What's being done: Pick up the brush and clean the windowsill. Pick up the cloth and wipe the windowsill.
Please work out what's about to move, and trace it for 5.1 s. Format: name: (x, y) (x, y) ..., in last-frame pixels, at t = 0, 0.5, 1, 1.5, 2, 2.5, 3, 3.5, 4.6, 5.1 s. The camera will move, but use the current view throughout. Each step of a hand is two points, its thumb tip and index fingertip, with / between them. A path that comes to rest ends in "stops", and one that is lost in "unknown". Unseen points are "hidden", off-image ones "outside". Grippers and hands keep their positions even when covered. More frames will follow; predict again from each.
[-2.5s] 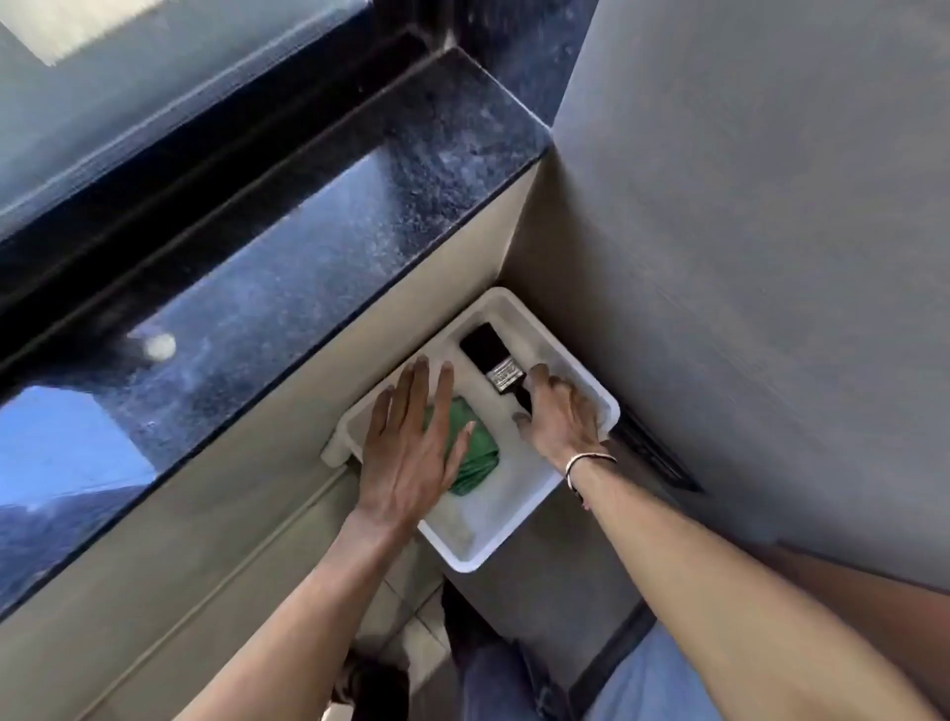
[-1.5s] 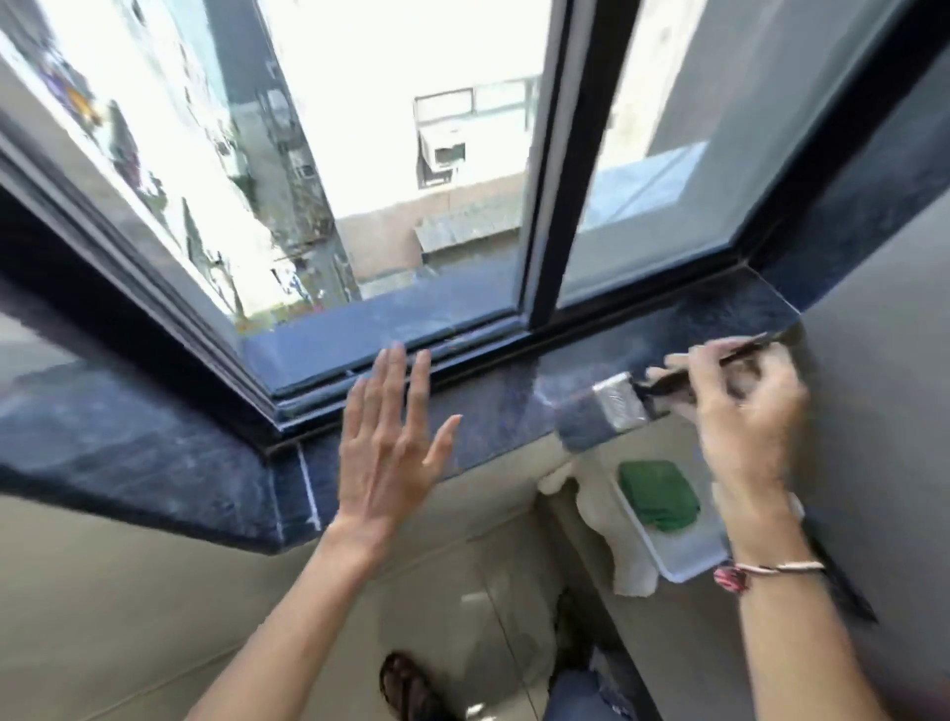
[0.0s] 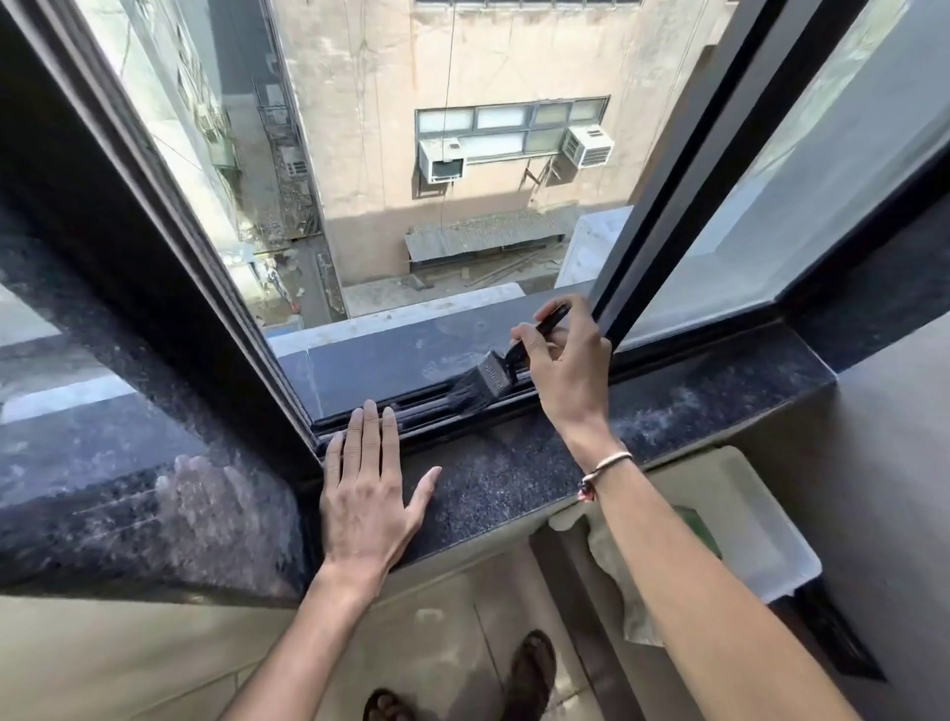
black paintbrush with metal ferrule: (499, 373) (819, 416) (813, 356) (748, 356) stops
folded green cloth: (695, 532) (695, 532) (695, 532) (695, 532) (695, 532) (688, 541) (714, 569) (726, 510) (495, 391) (539, 374)
left hand: (430, 466)/(378, 417) (575, 445)/(512, 380) (736, 397)/(682, 329) (714, 406)/(658, 347) (638, 460)/(595, 397) (683, 502)/(644, 431) (681, 588)/(650, 545) (672, 529)/(648, 467) (390, 499)/(356, 436) (383, 504)/(355, 440)
right hand: (527, 321)/(545, 317) (826, 494)/(827, 488) (842, 396)/(830, 390) (783, 354)/(821, 343) (692, 535)/(713, 520) (685, 540)/(680, 530) (719, 571)/(707, 559) (745, 519)/(713, 489) (443, 384)/(467, 349) (525, 346)/(521, 330)

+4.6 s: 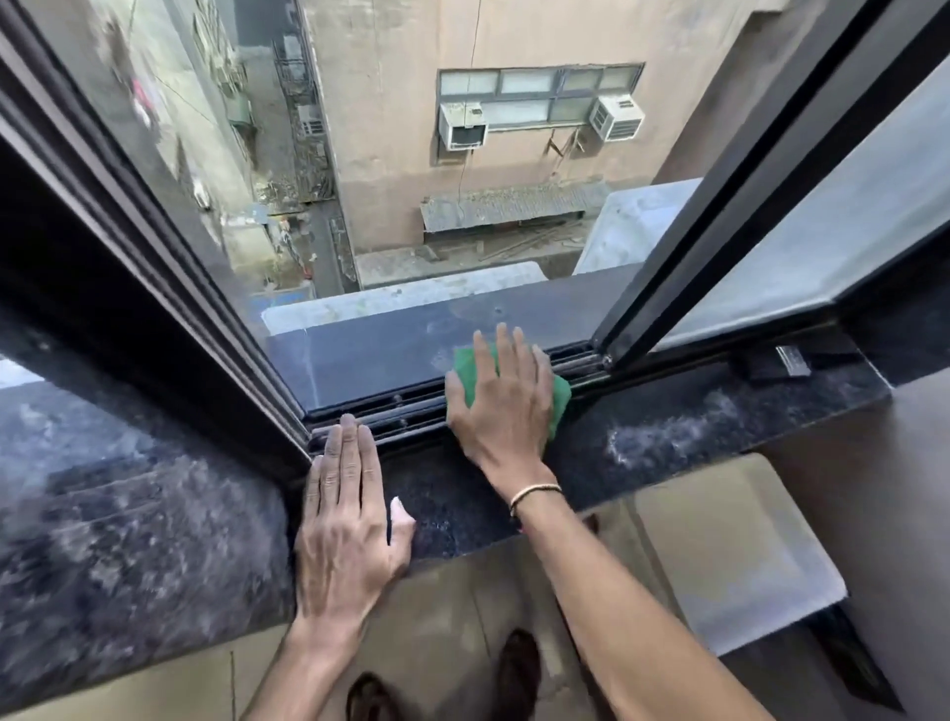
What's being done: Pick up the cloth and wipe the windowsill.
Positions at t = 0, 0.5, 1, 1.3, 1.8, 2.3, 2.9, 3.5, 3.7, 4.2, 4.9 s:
folded green cloth: (511, 388) (565, 375) (511, 422) (783, 431) (655, 447) (712, 432) (569, 462) (629, 451) (601, 486) (825, 583) (764, 549)
left hand: (388, 503)/(353, 432) (380, 509)/(352, 436) (426, 505)/(393, 433) (508, 462)/(471, 400) (491, 471)/(467, 407) (479, 483)/(466, 415) (443, 479)/(433, 421) (446, 479)/(438, 419) (449, 484)/(439, 424) (779, 565)/(721, 473) (759, 574)/(729, 552)
right hand: (453, 377)/(481, 338) (549, 341)/(545, 323) (508, 378)/(494, 366) (806, 399)/(785, 379) (616, 409)/(603, 391) (656, 425)/(655, 391) (519, 486)/(512, 439) (576, 469)/(579, 412) (572, 548)/(553, 460) (832, 592)/(803, 547) (762, 534)/(763, 514)

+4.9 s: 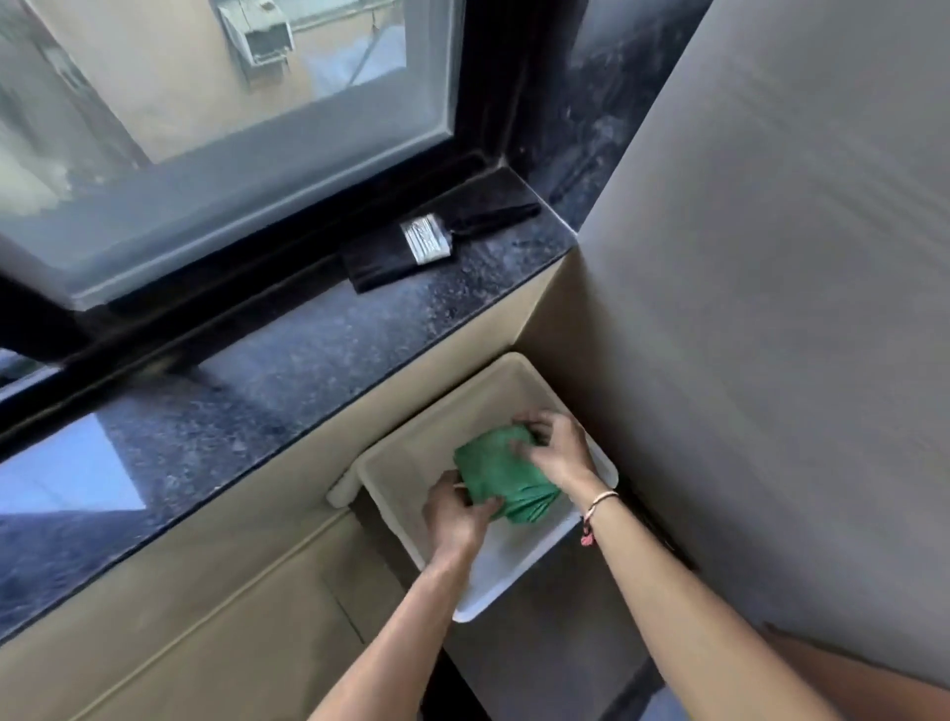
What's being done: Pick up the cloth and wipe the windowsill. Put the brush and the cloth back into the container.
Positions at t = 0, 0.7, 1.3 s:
black paintbrush with metal ferrule: (427, 239) (427, 239) (446, 280)
folded green cloth: (508, 473) (528, 459) (528, 459)
left hand: (506, 504)/(480, 486) (408, 359)/(366, 283) (396, 410)/(312, 315)
right hand: (514, 451)/(517, 424) (514, 241)/(502, 215) (503, 303)/(501, 276)

